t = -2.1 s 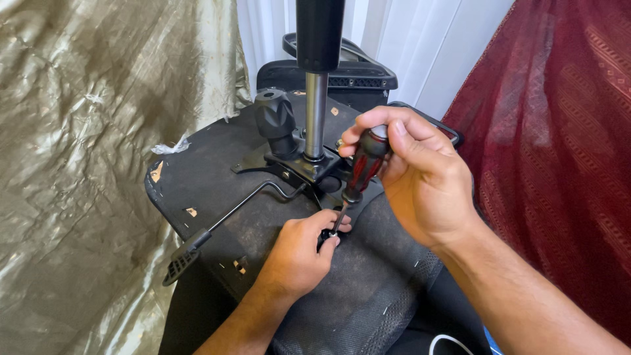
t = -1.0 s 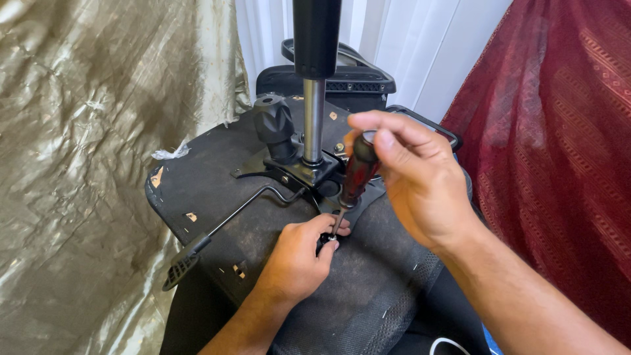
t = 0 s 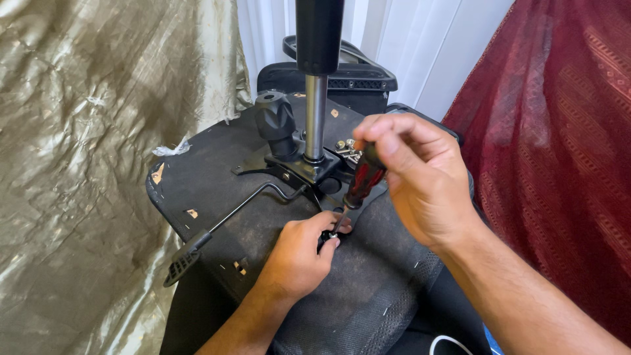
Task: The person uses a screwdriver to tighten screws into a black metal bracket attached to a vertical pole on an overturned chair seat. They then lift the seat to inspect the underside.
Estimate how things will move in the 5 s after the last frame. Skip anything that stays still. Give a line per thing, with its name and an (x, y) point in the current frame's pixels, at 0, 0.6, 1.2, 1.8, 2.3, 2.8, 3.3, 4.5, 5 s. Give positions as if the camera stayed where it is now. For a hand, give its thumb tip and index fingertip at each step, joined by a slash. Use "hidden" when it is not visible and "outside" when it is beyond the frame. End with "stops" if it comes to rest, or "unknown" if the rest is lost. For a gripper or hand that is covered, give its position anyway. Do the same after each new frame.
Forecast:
right hand: (385, 137)/(375, 134) (396, 123)/(375, 122) (400, 122)/(373, 121) (392, 128)/(377, 114) (394, 124)/(373, 112) (389, 125)/(371, 120) (379, 130)/(370, 121) (408, 118)/(385, 117) (414, 116)/(389, 112)

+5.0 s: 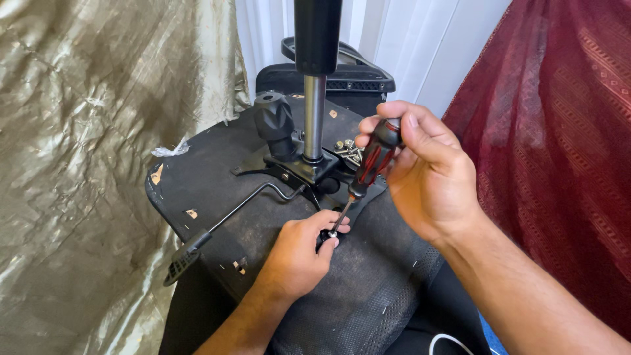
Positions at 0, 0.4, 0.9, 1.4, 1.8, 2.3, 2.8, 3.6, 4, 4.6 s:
right hand: (411, 116)/(386, 112) (379, 129)/(380, 119) (403, 122)/(390, 120) (410, 119)/(389, 121) (379, 136)/(380, 124) (373, 140)/(367, 126) (416, 114)/(383, 116) (423, 121)/(392, 129) (401, 127)/(378, 116) (383, 133)/(366, 118)

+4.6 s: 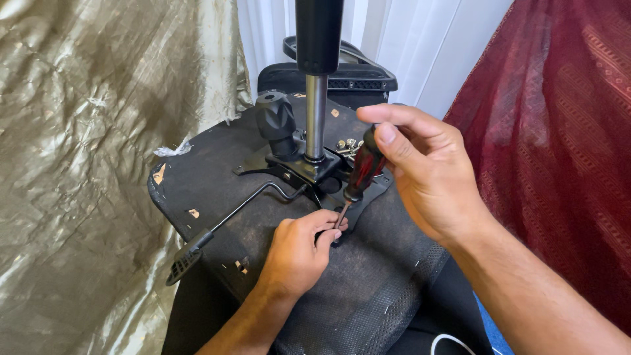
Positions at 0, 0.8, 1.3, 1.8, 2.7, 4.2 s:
left hand: (333, 228)/(343, 217) (349, 220)/(359, 205) (347, 222)/(358, 209) (344, 222)/(358, 212) (341, 227)/(360, 211) (341, 231)/(358, 203)
right hand: (384, 131)/(366, 116) (384, 127)/(369, 120) (387, 128)/(380, 120) (399, 124)/(382, 119) (396, 127)/(388, 114) (378, 143)/(370, 111)

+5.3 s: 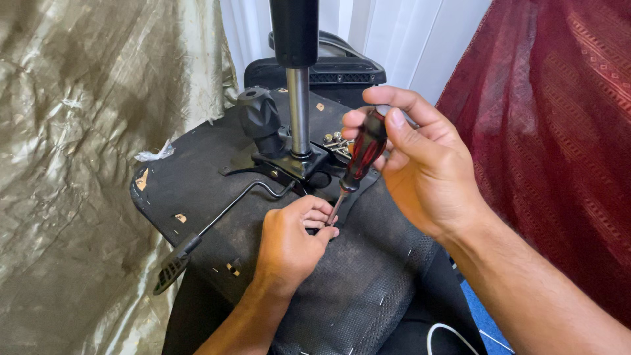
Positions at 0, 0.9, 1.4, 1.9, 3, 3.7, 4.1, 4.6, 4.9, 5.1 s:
red and black screwdriver: (358, 165) (396, 143) (377, 162) (369, 168) (335, 175) (333, 197) (342, 185) (400, 142) (433, 147) (429, 150)
silver screw: (327, 229) (322, 221) (327, 232) (309, 206) hidden hidden (322, 213) hidden hidden hidden
left hand: (335, 226)/(332, 212) (319, 212)/(317, 181) (328, 220)/(332, 197) (312, 208)/(308, 182) (306, 211)/(301, 187) (324, 213)/(319, 187) (326, 218)/(325, 192) (315, 205)/(319, 190) (297, 208)/(308, 200) (298, 202)/(311, 198)
right hand: (394, 111)/(371, 96) (424, 87)/(420, 65) (393, 118)/(389, 94) (390, 122)/(384, 97) (335, 134)/(331, 107) (341, 185)/(327, 153) (349, 155)/(342, 124) (434, 88)/(435, 73) (467, 83)/(464, 72) (458, 90)/(454, 79)

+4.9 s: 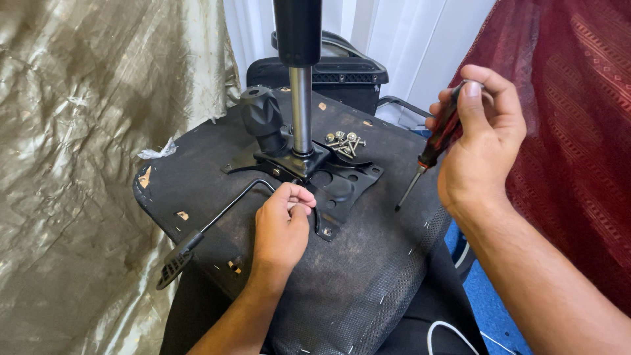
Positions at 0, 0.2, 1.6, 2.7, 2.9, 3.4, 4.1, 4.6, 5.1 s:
red and black screwdriver: (434, 147) (430, 151) (416, 154) (415, 153) (414, 153) (414, 153) (416, 154) (412, 152) (389, 164)
silver screw: hidden hidden hidden hidden hidden hidden (321, 209) (327, 225) (327, 230)
left hand: (298, 207)/(309, 199) (299, 201)/(312, 197) (319, 220)/(311, 199) (320, 221)/(311, 200) (320, 222)/(312, 199) (322, 218)/(309, 195) (330, 214)/(331, 204) (330, 227)/(333, 213) (328, 236)/(335, 221)
right hand: (468, 84)/(465, 73) (459, 91)/(455, 80) (429, 102)/(424, 82) (424, 104)/(421, 82) (424, 103)/(420, 82) (423, 102)/(420, 82) (426, 104)/(423, 85) (417, 104)/(418, 83) (397, 115)/(397, 88)

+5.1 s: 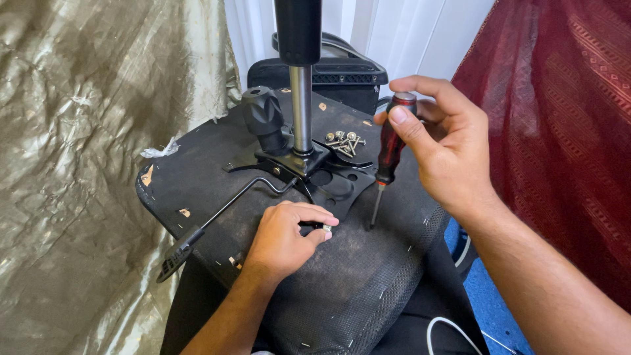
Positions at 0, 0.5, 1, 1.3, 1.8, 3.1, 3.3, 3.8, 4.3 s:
red and black screwdriver: (387, 162) (383, 163) (382, 164) (382, 165) (381, 166) (371, 166) (368, 166) (349, 177) (347, 181)
left hand: (328, 234)/(335, 219) (321, 228)/(325, 213) (325, 229)/(329, 216) (326, 230)/(333, 220) (324, 228)/(328, 219) (332, 230)/(332, 219) (331, 235)/(330, 219) (332, 233)/(328, 202) (330, 233)/(330, 209)
right hand: (395, 113)/(395, 87) (390, 113)/(390, 82) (389, 115)/(389, 83) (390, 116)/(390, 85) (387, 117)/(388, 84) (379, 124)/(381, 85) (377, 129)/(383, 87) (353, 158)/(356, 110) (349, 164)/(350, 116)

